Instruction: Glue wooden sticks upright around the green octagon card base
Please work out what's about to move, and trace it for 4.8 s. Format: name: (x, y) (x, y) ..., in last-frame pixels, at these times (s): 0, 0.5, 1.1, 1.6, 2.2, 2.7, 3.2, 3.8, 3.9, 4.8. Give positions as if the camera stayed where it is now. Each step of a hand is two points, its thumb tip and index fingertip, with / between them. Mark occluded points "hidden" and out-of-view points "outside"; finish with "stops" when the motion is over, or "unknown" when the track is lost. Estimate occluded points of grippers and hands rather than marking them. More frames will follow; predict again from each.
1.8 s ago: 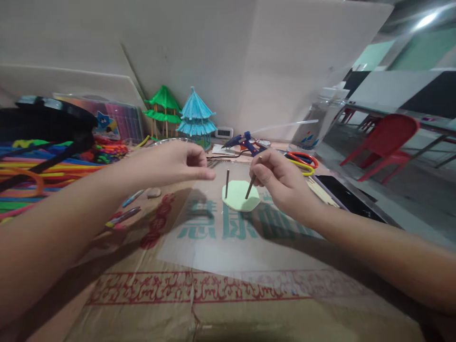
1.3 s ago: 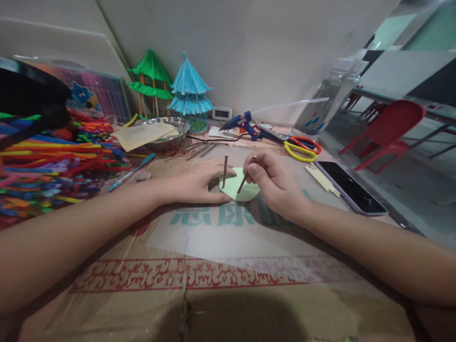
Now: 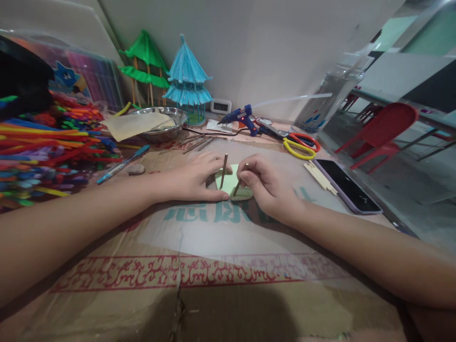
green octagon card base: (234, 181) (234, 181) (234, 181) (235, 181) (232, 173) stops
brown wooden stick: (239, 182) (239, 183) (239, 183) (240, 181) (239, 172) (240, 171) (240, 171) (240, 169) (240, 169) (239, 173)
left hand: (229, 197)/(232, 176) (229, 196)/(231, 176) (229, 197)/(231, 176) (229, 198)/(232, 176) (230, 190)/(228, 166) (225, 163)/(225, 166) (224, 167)/(228, 160) (229, 190)/(232, 162) (228, 189)/(232, 163) (227, 190)/(231, 167)
right hand: (240, 173)/(239, 178) (239, 174)/(238, 180) (239, 174)/(240, 180) (254, 176)/(238, 166) (243, 169)/(241, 167) (240, 169)/(240, 174) (242, 168)/(239, 159) (249, 168)/(240, 152) (248, 170)/(238, 153) (240, 171)/(239, 174)

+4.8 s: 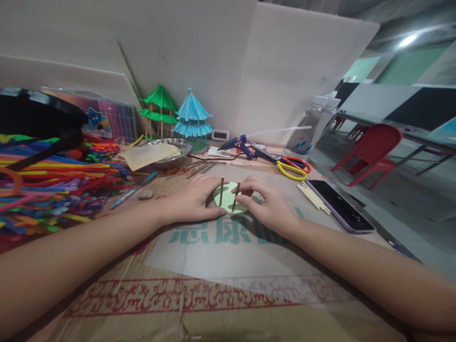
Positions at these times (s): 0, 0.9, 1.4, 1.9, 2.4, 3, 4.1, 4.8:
green octagon card base: (230, 198) (231, 198) (236, 206) (236, 207) (231, 200) stops
brown wooden stick: (236, 197) (236, 197) (235, 207) (235, 207) (237, 199) stops
right hand: (237, 195)/(236, 197) (244, 196)/(234, 180) (244, 180)/(239, 174) (241, 184)/(236, 177) (238, 200)/(238, 198) (234, 200)/(240, 206) (252, 181)/(245, 168) (245, 196)/(232, 182)

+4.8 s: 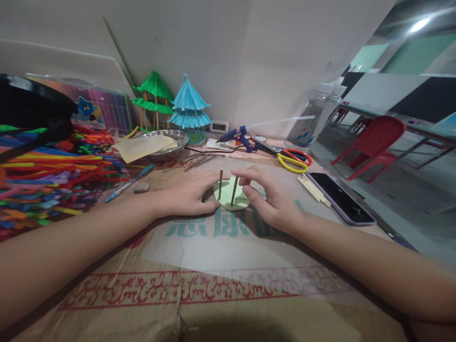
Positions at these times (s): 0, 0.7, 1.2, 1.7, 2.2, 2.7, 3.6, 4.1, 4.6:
left hand: (219, 203)/(233, 183) (223, 203)/(229, 181) (212, 185)/(222, 173) (223, 182)/(223, 183) (223, 182)/(221, 183) (221, 181)/(222, 180) (220, 181)/(221, 179) (220, 180)/(221, 178) (216, 185)/(224, 176)
right hand: (244, 188)/(230, 174) (249, 167)/(244, 162) (246, 171)/(241, 165) (229, 188)/(227, 185) (227, 190)/(227, 193) (231, 186)/(228, 176) (239, 187)/(230, 169) (241, 178)/(235, 164) (241, 174)/(235, 168)

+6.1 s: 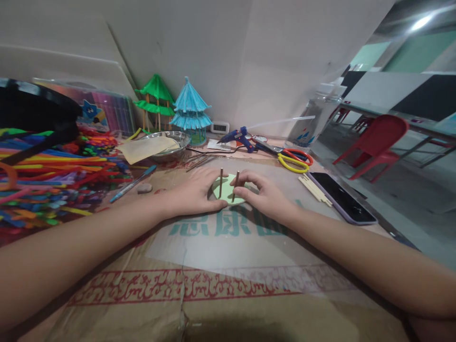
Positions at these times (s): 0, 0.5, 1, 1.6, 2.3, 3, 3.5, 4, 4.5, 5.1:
green octagon card base: (228, 189) (229, 188) (230, 189) (233, 188) (224, 193) (229, 188) (235, 180) stops
brown wooden stick: hidden hidden hidden hidden (201, 161) (240, 176) (248, 183) (256, 177) (242, 206) (241, 206)
left hand: (228, 203)/(228, 183) (226, 202)/(228, 182) (228, 203)/(229, 183) (223, 199)/(228, 177) (192, 166)/(193, 172) (252, 178)/(240, 204) (253, 197)/(244, 216) (258, 193)/(257, 202) (256, 191)/(245, 197) (245, 176)/(234, 173)
right hand: (234, 188)/(235, 189) (234, 188)/(238, 193) (242, 185)/(231, 170) (245, 171)/(241, 159) (239, 180)/(233, 171) (245, 185)/(241, 178) (245, 179)/(248, 186) (259, 164)/(262, 188) (243, 206)/(238, 210) (240, 205)/(232, 203)

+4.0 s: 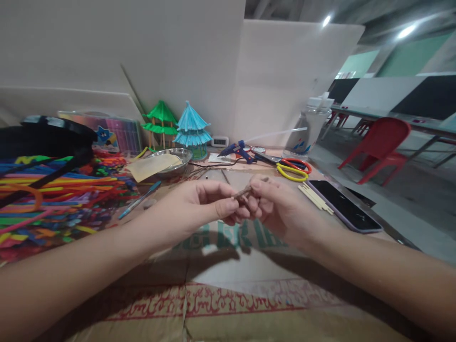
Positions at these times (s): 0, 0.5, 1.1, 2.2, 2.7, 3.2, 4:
brown wooden stick: (248, 190) (236, 218) (235, 217) (235, 208) (236, 217) (235, 218) (228, 217)
left hand: (249, 205)/(249, 213) (246, 204)/(238, 209) (237, 190)/(228, 187) (237, 204)/(244, 212) (236, 215)/(240, 231) (240, 212)/(241, 228) (240, 209)/(242, 220)
right hand: (249, 178)/(255, 200) (236, 218)/(233, 221) (233, 216)/(229, 215) (244, 209)/(237, 205) (246, 202)/(239, 205) (246, 199)/(237, 183) (247, 191)/(250, 195)

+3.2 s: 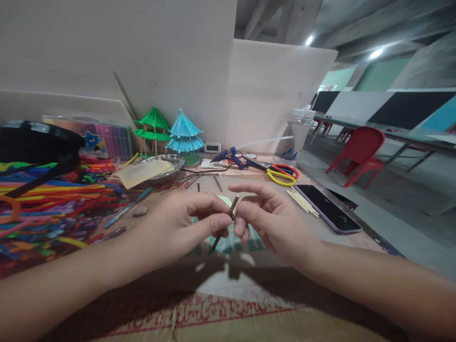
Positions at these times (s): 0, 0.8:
right hand: (234, 205)/(227, 190) (236, 197)/(239, 201)

